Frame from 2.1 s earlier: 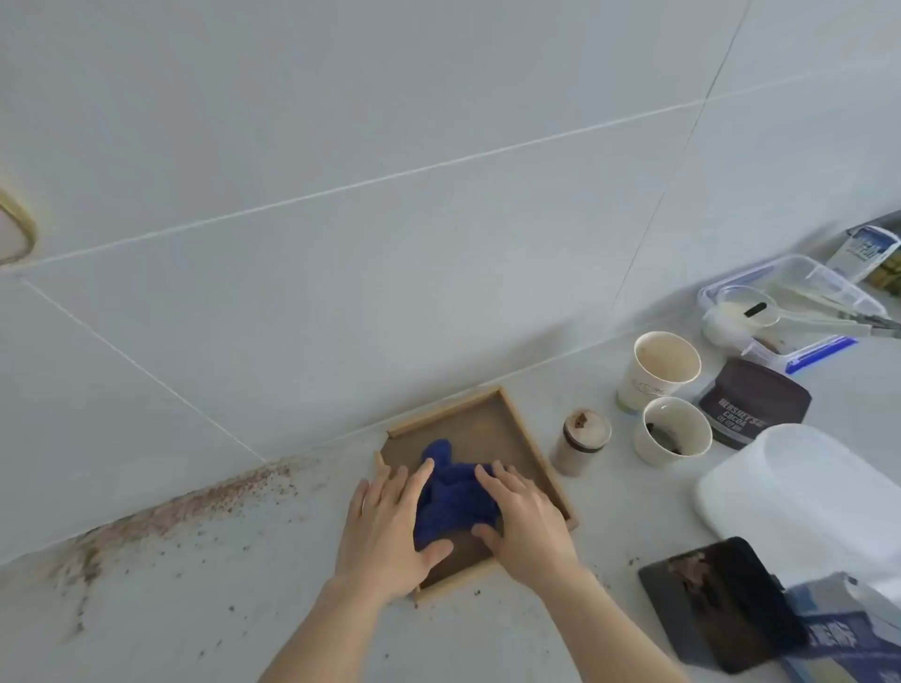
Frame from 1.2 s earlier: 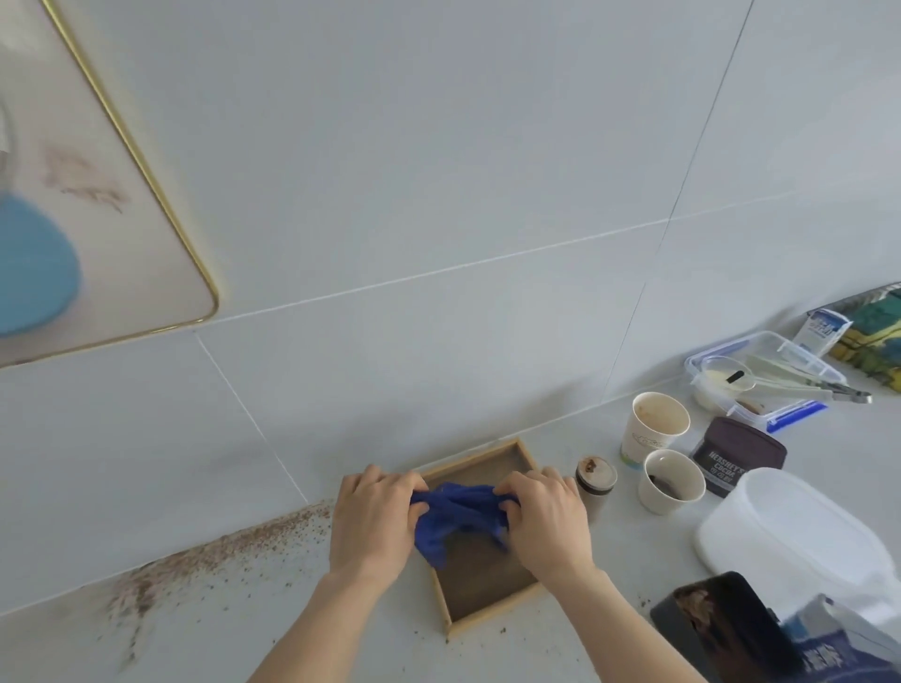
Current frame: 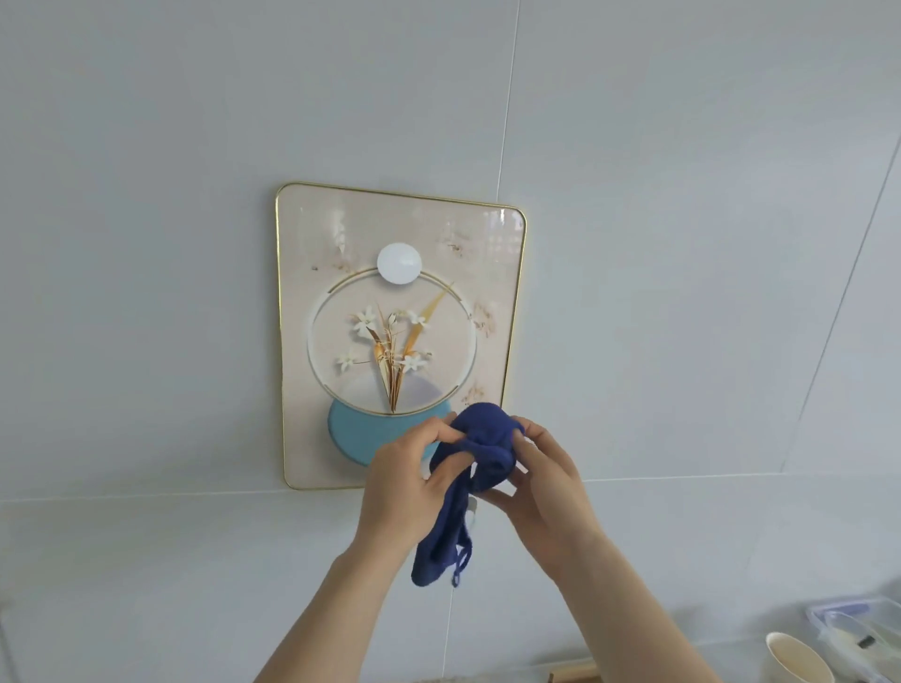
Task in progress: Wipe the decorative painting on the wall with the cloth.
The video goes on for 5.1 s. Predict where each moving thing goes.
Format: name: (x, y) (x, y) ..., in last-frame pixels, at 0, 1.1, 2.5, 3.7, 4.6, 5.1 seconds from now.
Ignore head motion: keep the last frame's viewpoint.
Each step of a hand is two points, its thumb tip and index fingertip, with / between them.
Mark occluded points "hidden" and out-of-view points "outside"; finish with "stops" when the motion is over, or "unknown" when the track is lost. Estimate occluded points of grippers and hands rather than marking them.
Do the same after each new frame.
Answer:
blue cloth: (465, 472) (471, 415) (507, 370) (496, 366) (493, 399) (484, 282)
left hand: (466, 450)/(467, 445) (429, 378)/(436, 333) (439, 368)/(435, 313) (437, 354)/(425, 291) (437, 355)/(423, 291) (445, 345)/(420, 270)
right hand: (511, 438)/(495, 434) (480, 439)/(457, 422) (513, 357)/(501, 343) (511, 367)/(485, 352) (500, 386)/(481, 365) (484, 259)/(490, 234)

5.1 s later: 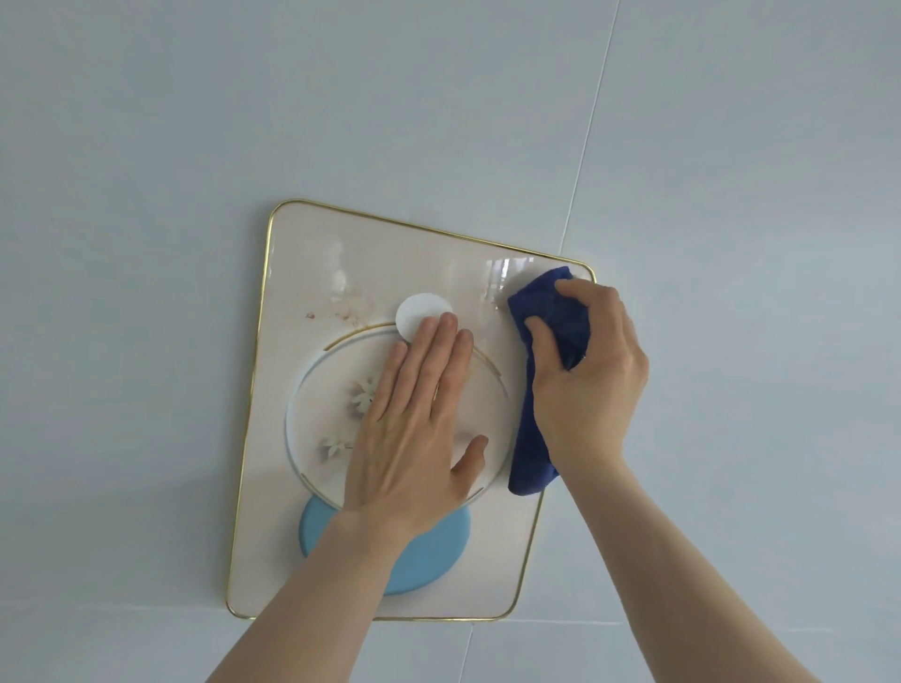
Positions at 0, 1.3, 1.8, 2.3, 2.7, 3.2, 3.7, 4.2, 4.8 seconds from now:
blue cloth: (542, 359) (489, 314) (520, 408) (524, 494) (409, 365) (367, 352) (319, 344) (360, 339) (369, 354)
left hand: (473, 433)/(452, 332) (471, 430)/(442, 329) (472, 430)/(444, 328) (437, 431)/(406, 327) (359, 406)/(253, 291) (354, 408)/(253, 300) (344, 401)/(256, 304) (350, 409)/(253, 299) (350, 411)/(252, 301)
right hand: (542, 327)/(556, 296) (494, 298)/(477, 278) (534, 381)/(503, 353) (526, 393)/(526, 366) (426, 358)/(406, 291) (385, 342)/(355, 279) (335, 333)/(303, 286) (383, 298)/(349, 251) (389, 327)/(346, 280)

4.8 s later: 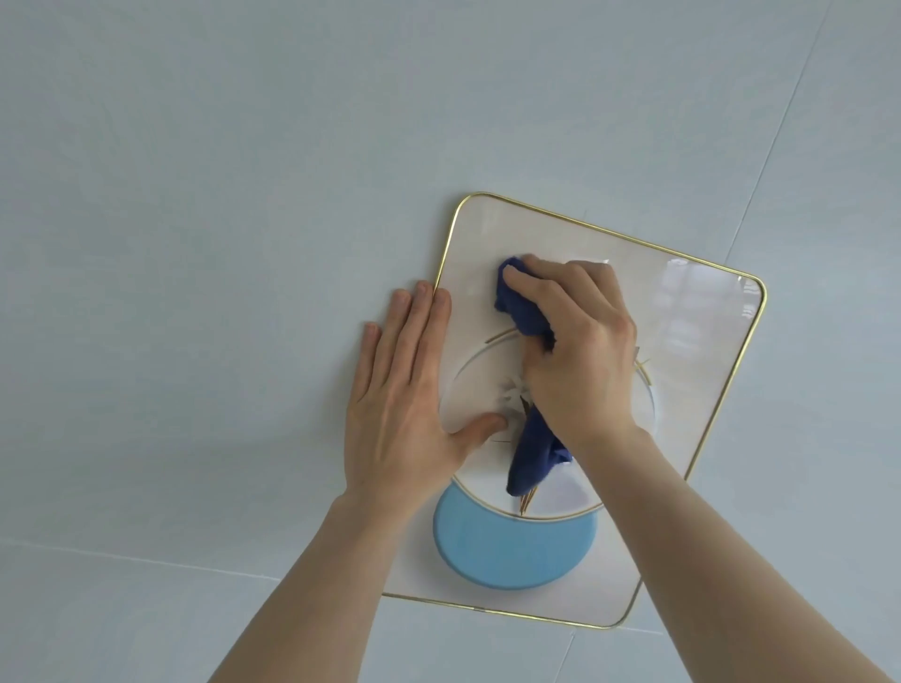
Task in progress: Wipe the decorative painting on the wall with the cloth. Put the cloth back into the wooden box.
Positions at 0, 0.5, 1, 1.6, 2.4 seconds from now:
blue cloth: (531, 352) (525, 403) (552, 476) outside outside
left hand: (501, 407)/(424, 290) (504, 406)/(424, 289) (483, 426)/(430, 290) (593, 537)/(566, 452) outside
right hand: (551, 326)/(518, 276) (544, 379)/(510, 338) (565, 443)/(530, 397) (692, 673)/(699, 649) outside

